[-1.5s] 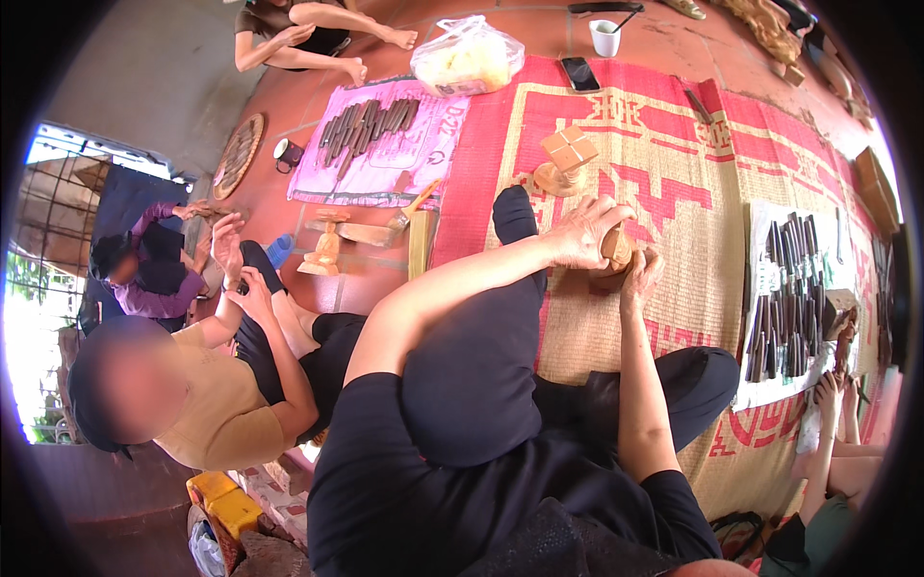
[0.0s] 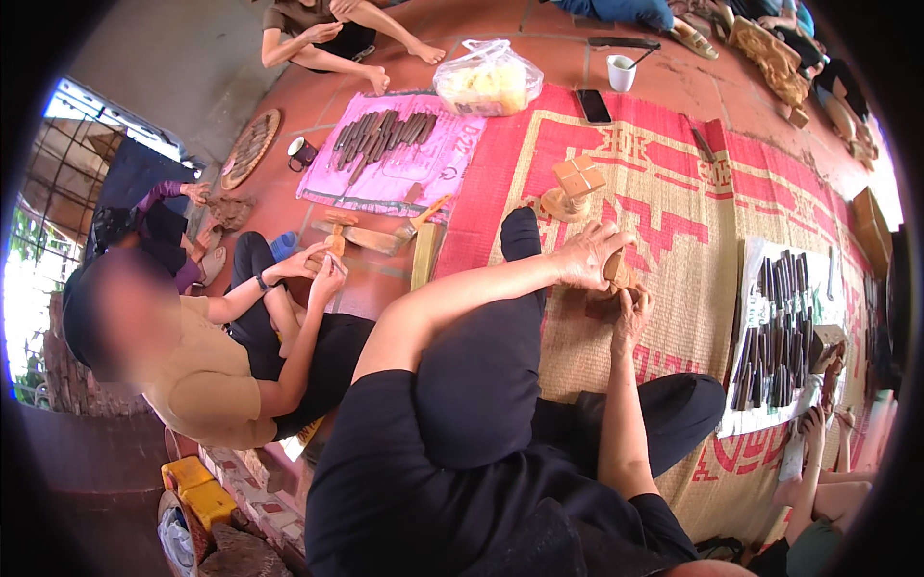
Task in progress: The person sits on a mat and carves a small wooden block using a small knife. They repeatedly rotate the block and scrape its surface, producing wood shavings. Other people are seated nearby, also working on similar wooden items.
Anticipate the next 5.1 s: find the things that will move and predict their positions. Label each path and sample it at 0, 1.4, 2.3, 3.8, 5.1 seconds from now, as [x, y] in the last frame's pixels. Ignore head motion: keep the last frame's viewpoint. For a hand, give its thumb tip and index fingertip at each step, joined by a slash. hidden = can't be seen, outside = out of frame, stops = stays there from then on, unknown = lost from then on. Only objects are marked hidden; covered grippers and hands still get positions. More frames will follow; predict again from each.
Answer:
right hand: [623, 290]/[631, 288] [632, 273]/[634, 271] [637, 272]/[638, 272] [628, 253]/[624, 254] [625, 270]/[629, 267]

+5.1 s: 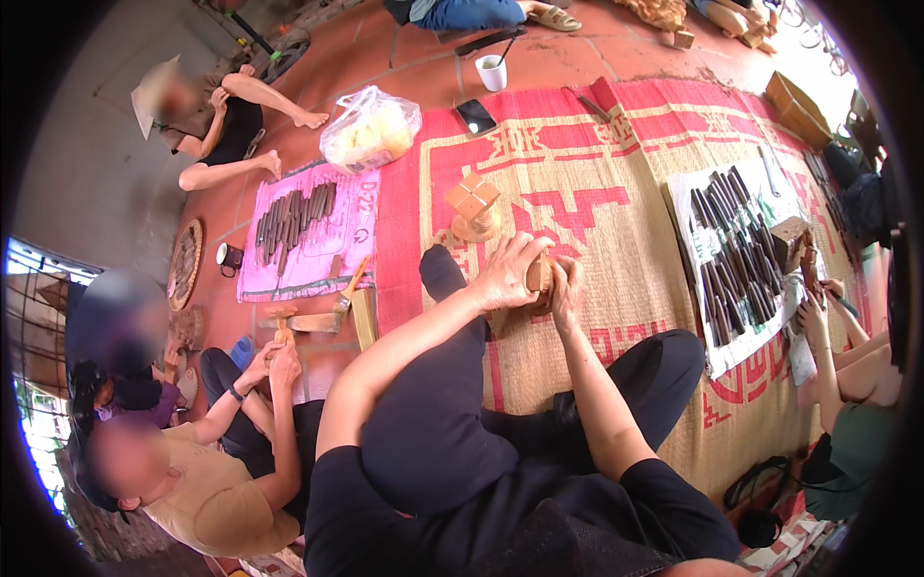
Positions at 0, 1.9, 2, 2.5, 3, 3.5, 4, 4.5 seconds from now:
small dark scraping blade: hidden [548, 275] [560, 279] [563, 279] [568, 279] [557, 276] [581, 276] [558, 275]
right hand: [556, 263]/[560, 258] [538, 283]/[545, 277] [548, 284]/[555, 279] [550, 284]/[557, 280] [554, 284]/[562, 276] [543, 282]/[552, 268] [568, 281]/[576, 284] [553, 281]/[557, 275]

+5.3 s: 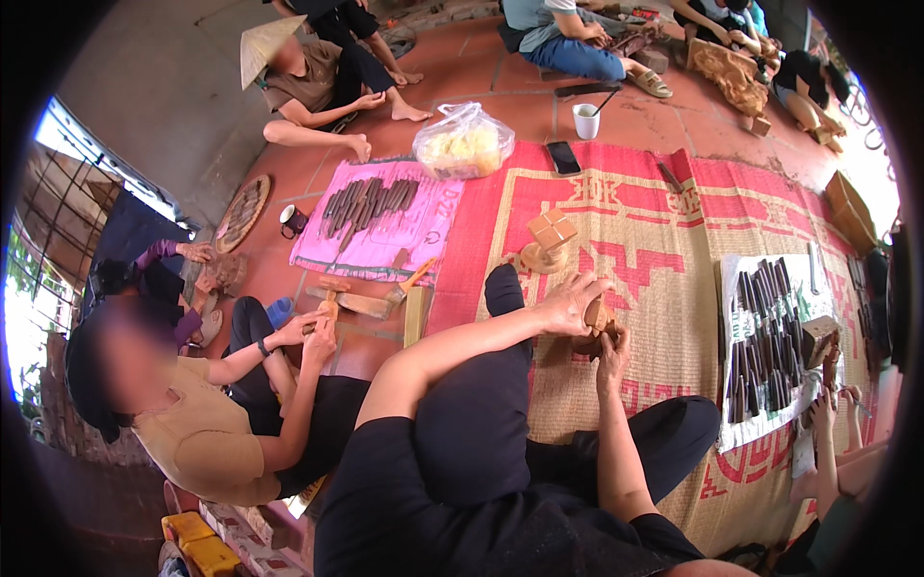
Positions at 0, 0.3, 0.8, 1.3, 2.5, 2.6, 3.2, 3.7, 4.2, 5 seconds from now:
small dark scraping blade: [611, 330] [605, 321] [604, 320] [608, 320] [609, 315] [611, 314] [612, 312] [613, 311] [613, 313] hidden
right hand: [604, 332]/[607, 327] [600, 324]/[604, 314] [601, 326]/[605, 316] [606, 326]/[606, 319] [608, 317]/[607, 309] [607, 317]/[606, 311] [605, 311]/[608, 303] [609, 309]/[609, 306] [607, 310]/[604, 305] [613, 304]/[610, 299]

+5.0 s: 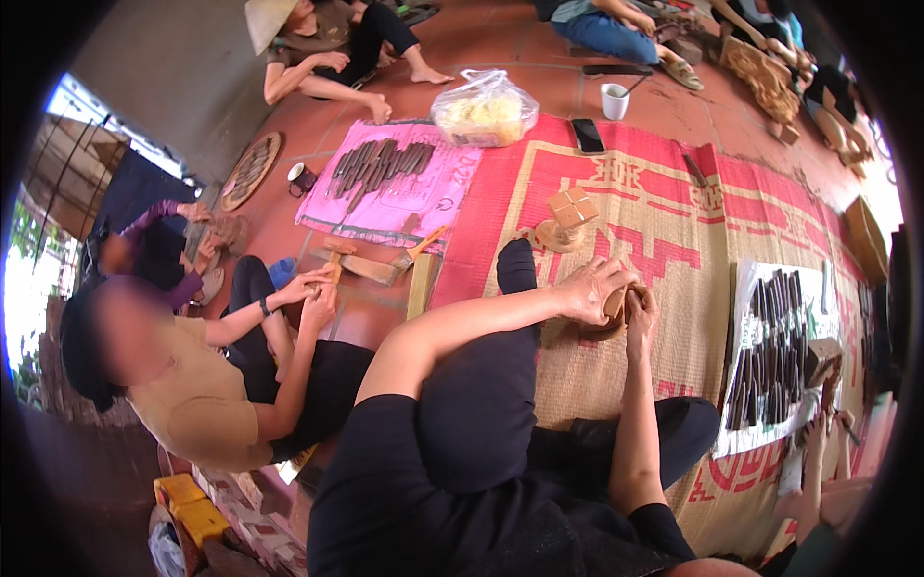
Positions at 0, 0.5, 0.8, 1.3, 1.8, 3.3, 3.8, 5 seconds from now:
right hand: [631, 294]/[628, 289] [639, 285]/[637, 281] [638, 290]/[634, 291] [630, 285]/[626, 281] [629, 292]/[626, 284] [629, 324]/[634, 315] [628, 322]/[638, 314] [621, 314]/[629, 302]

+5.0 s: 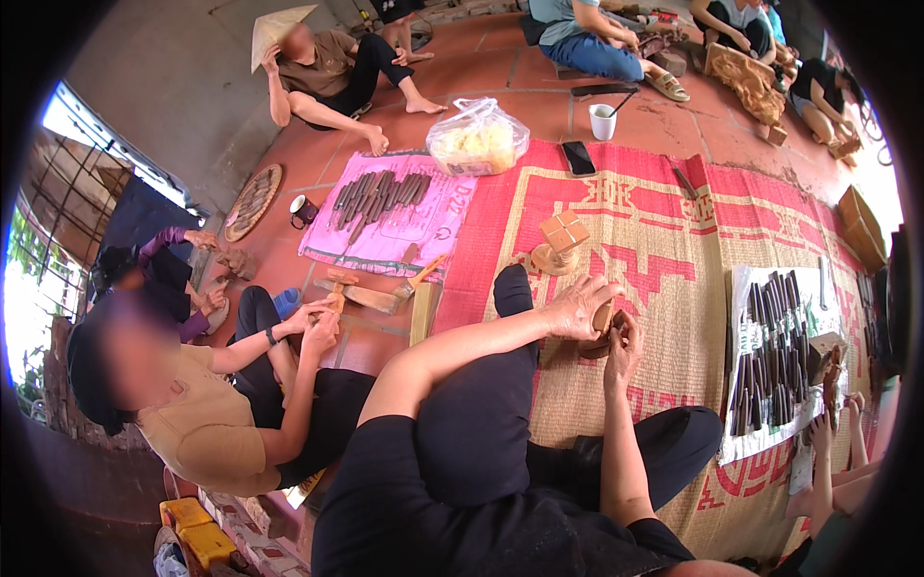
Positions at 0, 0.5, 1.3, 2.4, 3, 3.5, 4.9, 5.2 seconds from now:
small dark scraping blade: [618, 326] [616, 328] [632, 336] [619, 337] [622, 339] [627, 346] [609, 335] [609, 330]
right hand: [614, 328]/[621, 316] [615, 327]/[619, 329] [627, 336]/[632, 334] [617, 336]/[621, 339] [620, 338]/[622, 340] [625, 340]/[624, 342] [603, 338]/[612, 326] [602, 332]/[610, 324]

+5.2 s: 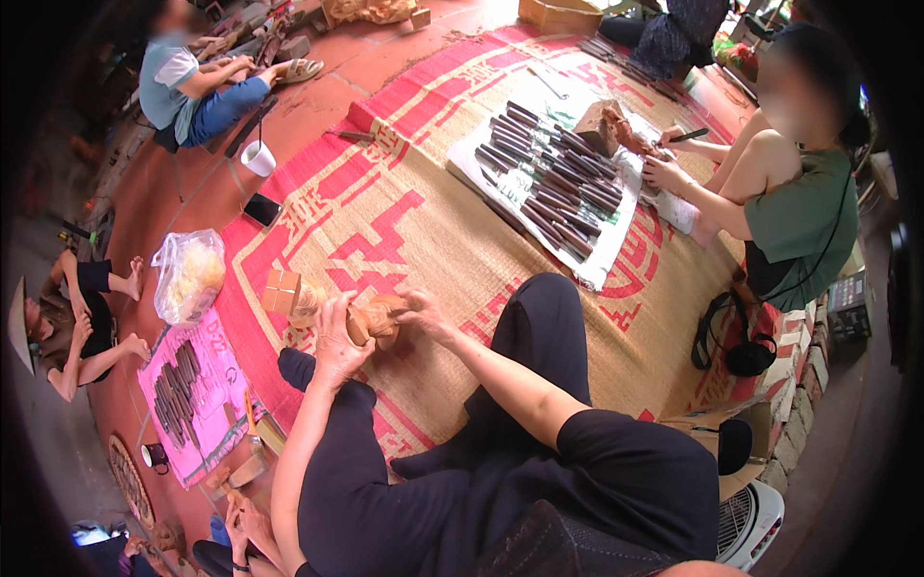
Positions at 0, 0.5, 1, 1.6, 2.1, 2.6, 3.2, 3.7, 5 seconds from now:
small dark scraping blade: [397, 312] [393, 315] [377, 320] [397, 309] [377, 315] [389, 307] [377, 307] [377, 305] [377, 296]
right hand: [393, 320]/[393, 307] [388, 323]/[394, 316] [378, 326]/[382, 318] [391, 317]/[391, 305] [381, 318]/[380, 305] [383, 317]/[382, 304] [375, 315]/[378, 305] [376, 313]/[377, 301] [375, 303]/[386, 301]

